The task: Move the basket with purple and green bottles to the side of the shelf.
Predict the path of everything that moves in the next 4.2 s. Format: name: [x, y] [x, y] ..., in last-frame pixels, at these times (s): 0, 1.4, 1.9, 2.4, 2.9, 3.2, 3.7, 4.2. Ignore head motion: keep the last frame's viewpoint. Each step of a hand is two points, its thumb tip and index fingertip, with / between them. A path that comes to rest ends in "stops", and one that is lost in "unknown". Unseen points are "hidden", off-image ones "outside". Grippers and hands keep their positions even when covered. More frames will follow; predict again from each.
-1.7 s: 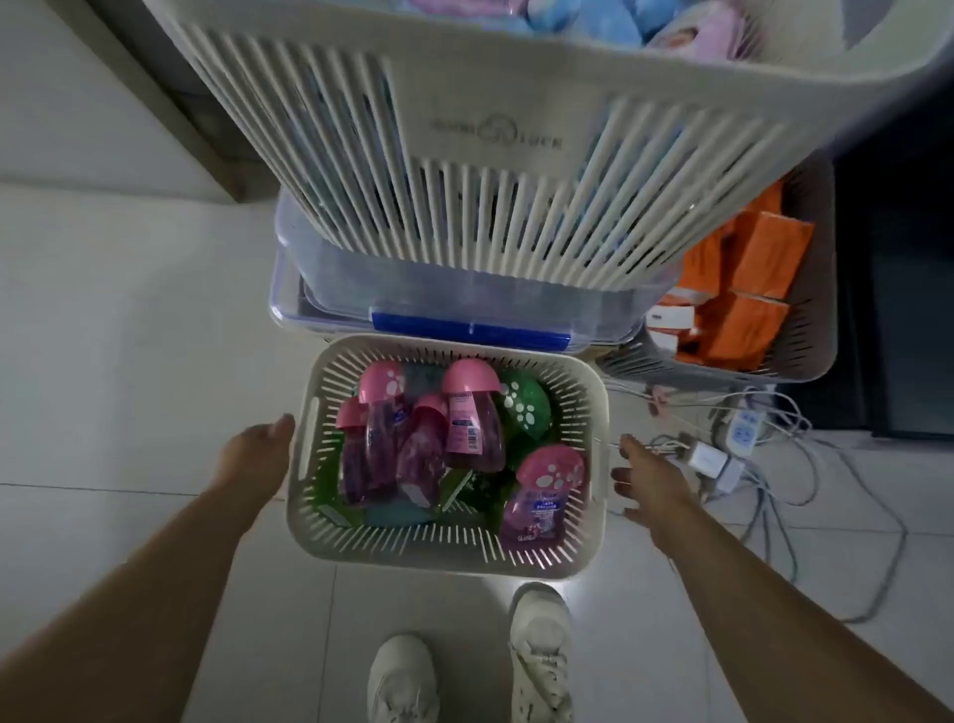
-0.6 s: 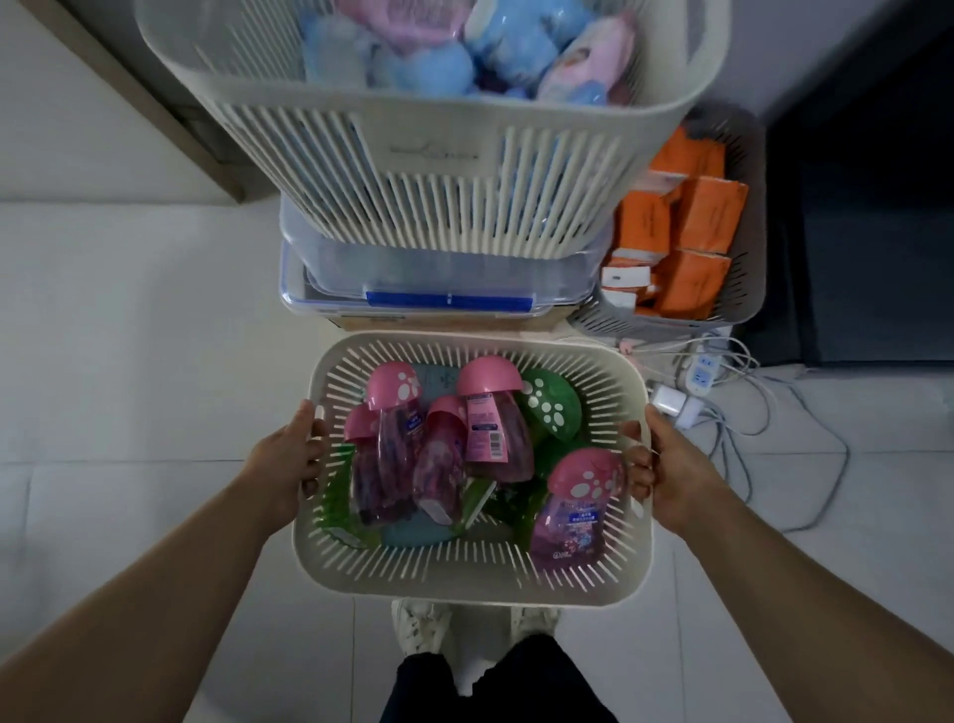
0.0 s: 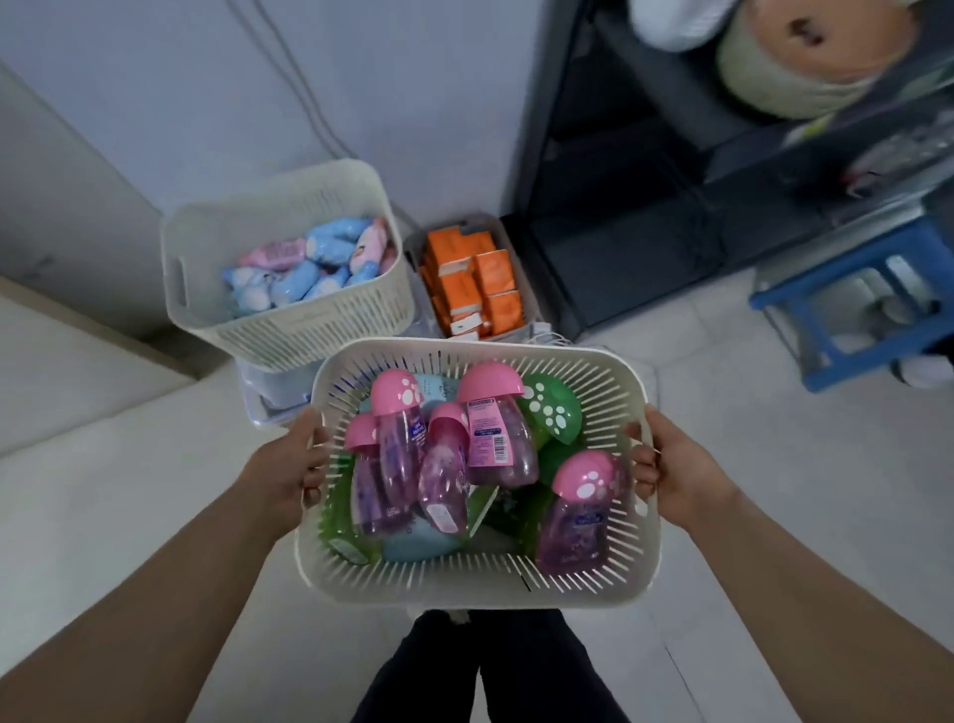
white slotted basket of purple and green bottles: [479, 474] outside outside outside outside outside outside outside
left hand: [316, 402]/[324, 436] outside outside outside outside outside outside outside
right hand: [643, 406]/[627, 431] outside outside outside unknown

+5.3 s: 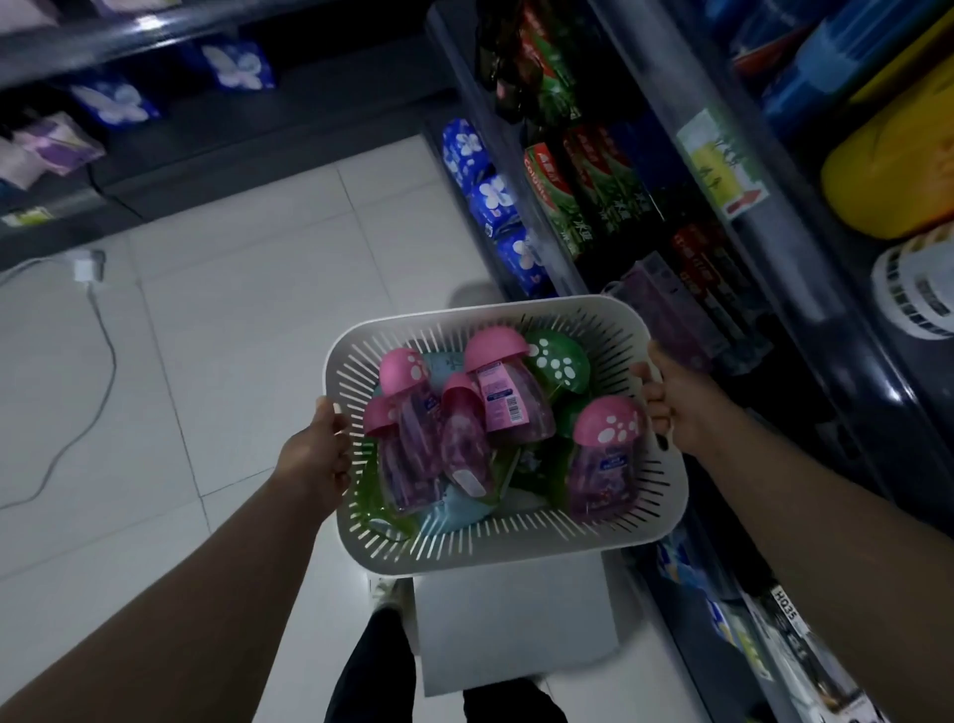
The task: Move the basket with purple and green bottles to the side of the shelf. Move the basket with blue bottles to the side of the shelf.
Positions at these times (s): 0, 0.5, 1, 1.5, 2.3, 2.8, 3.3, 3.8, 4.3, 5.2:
left hand: [328, 395]/[345, 424] [346, 402]/[336, 426] [347, 496]/[302, 445] outside unknown
right hand: [651, 341]/[635, 371] [627, 362]/[632, 362] [598, 427]/[607, 365] outside unknown

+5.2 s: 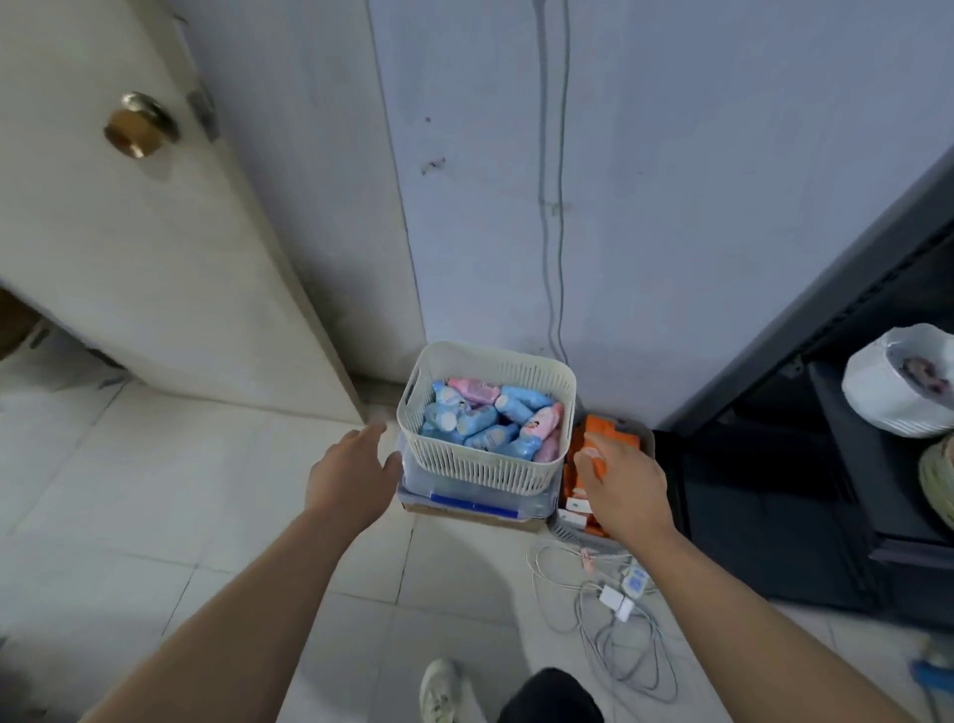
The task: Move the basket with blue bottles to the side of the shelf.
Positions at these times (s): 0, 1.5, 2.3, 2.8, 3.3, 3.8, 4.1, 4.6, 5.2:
white slotted basket of blue and pink bottles: [486, 419] [489, 420] [516, 468] [607, 703] outside outside hidden hidden hidden
left hand: [393, 446]/[378, 418] [417, 373]/[422, 378] [473, 352]/[459, 366] [635, 511]/[604, 524] outside outside unknown
right hand: [585, 451]/[584, 462] [571, 393]/[563, 405] [643, 508]/[621, 522] outside outside unknown

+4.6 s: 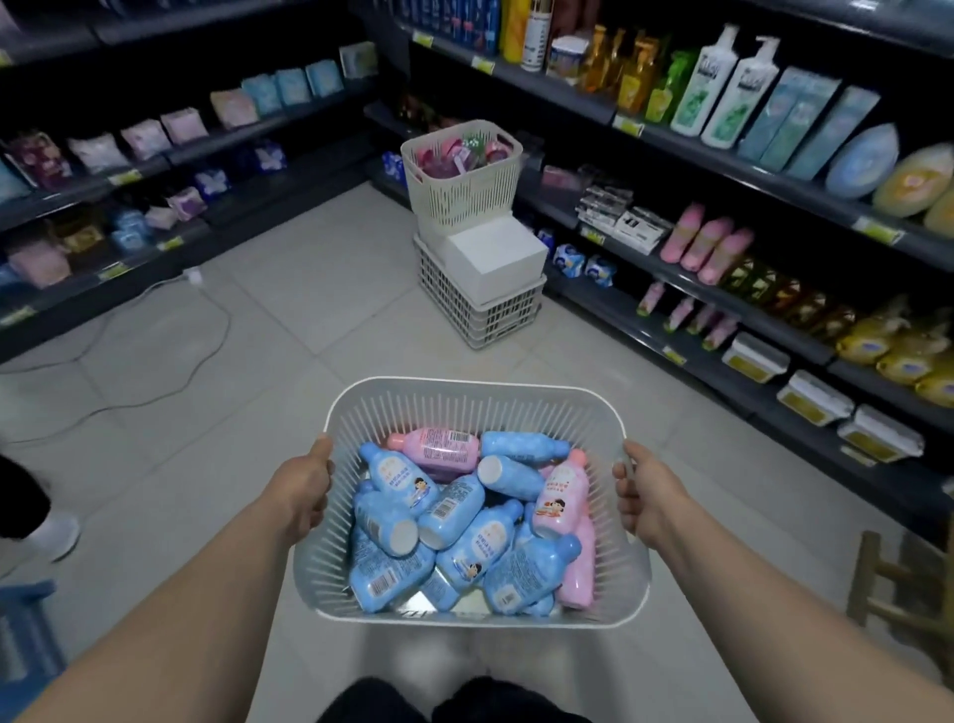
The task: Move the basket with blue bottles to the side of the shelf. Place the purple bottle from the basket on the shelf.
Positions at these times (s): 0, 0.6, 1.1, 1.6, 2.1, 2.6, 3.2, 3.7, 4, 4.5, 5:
white slotted basket of blue and pink bottles: [473, 502] [483, 271] [503, 202] [514, 176] [515, 172] [518, 188] [512, 200] stops
left hand: [326, 431]/[329, 469] [384, 226]/[386, 241] [419, 172]/[425, 182] [434, 166]/[445, 175] [444, 171]/[458, 178] [454, 194]/[470, 199] [449, 202]/[465, 213] [466, 151]/[453, 156] [457, 94]/[445, 96] [392, 48]/[383, 45] [379, 36]/[377, 34]
right hand: [622, 442]/[622, 470] [590, 251]/[586, 263] [588, 186]/[585, 193] [573, 149]/[574, 156] [556, 147]/[559, 149] [548, 161]/[553, 164] [544, 172]/[548, 178] [526, 133]/[523, 135] [511, 76]/[504, 84] [449, 51]/[448, 62] [451, 59]/[454, 61]

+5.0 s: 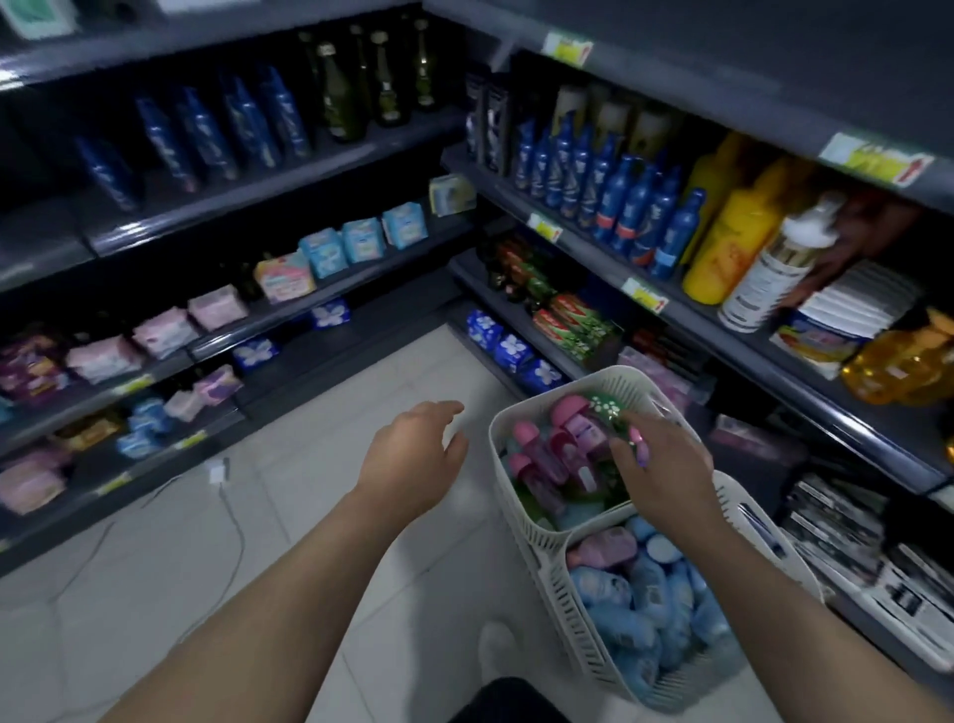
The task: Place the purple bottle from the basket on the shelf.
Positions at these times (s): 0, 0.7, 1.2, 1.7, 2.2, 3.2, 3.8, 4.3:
purple bottle with pink mushroom cap: [583, 426] [583, 426] [583, 426] [585, 434] [596, 422] [595, 330] [601, 175] outside
purple bottle with pink mushroom cap: [648, 446] [648, 446] [648, 446] [648, 446] [651, 440] [654, 426] [707, 261] [792, 70]
left hand: [464, 422]/[461, 393] [565, 337]/[568, 322] [565, 367]/[579, 356] [577, 420]/[581, 410] [586, 412]/[597, 401] [598, 325]/[601, 310] [631, 136]/[633, 127] outside
right hand: [617, 443]/[621, 435] [678, 390]/[693, 392] [636, 405]/[653, 418] [636, 438]/[648, 442] [641, 441]/[652, 444] [637, 382]/[674, 397] [675, 175]/[745, 202] outside

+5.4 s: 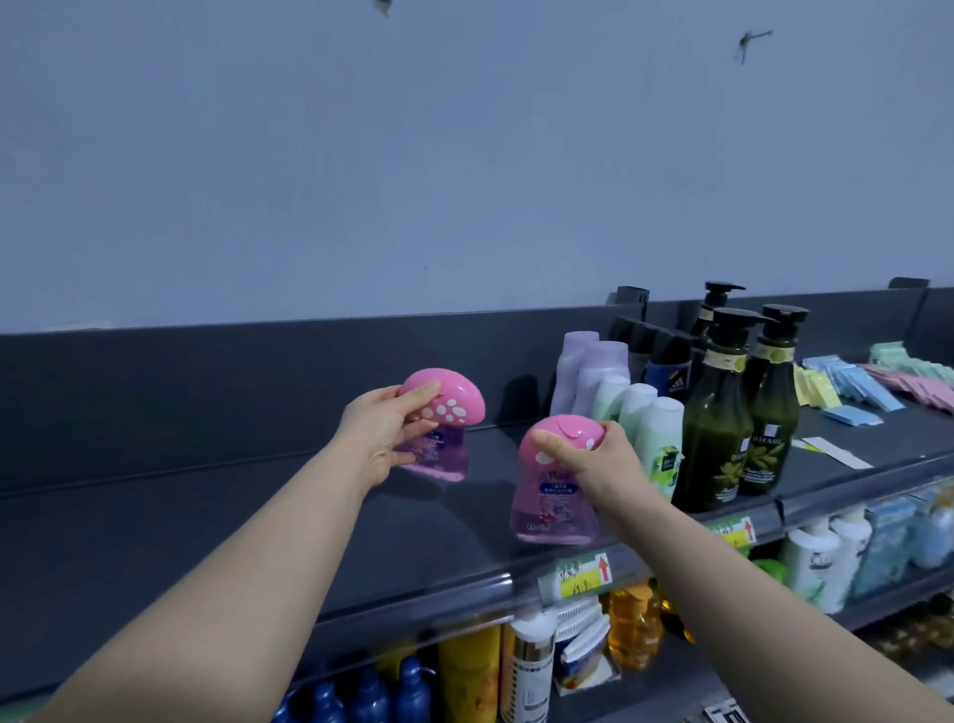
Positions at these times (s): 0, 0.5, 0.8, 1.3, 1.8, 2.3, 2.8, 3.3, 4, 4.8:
purple bottle with pink mushroom cap: [438, 425] [477, 399] [478, 402] [477, 398] [474, 397] [474, 397] [474, 397] hidden hidden hidden
purple bottle with pink mushroom cap: [558, 480] [539, 434] [531, 434] [505, 421] [490, 417] [496, 423] [496, 423] hidden hidden hidden
left hand: [443, 385]/[423, 388] [478, 365]/[460, 376] [477, 371]/[467, 383] [463, 375]/[459, 384] [441, 408]/[429, 399] [487, 494]/[470, 465] outside outside outside outside
right hand: [534, 434]/[573, 430] [513, 396]/[549, 400] [513, 399]/[543, 400] [489, 395]/[522, 391] [468, 391]/[512, 385] [536, 504]/[562, 450] outside outside outside outside

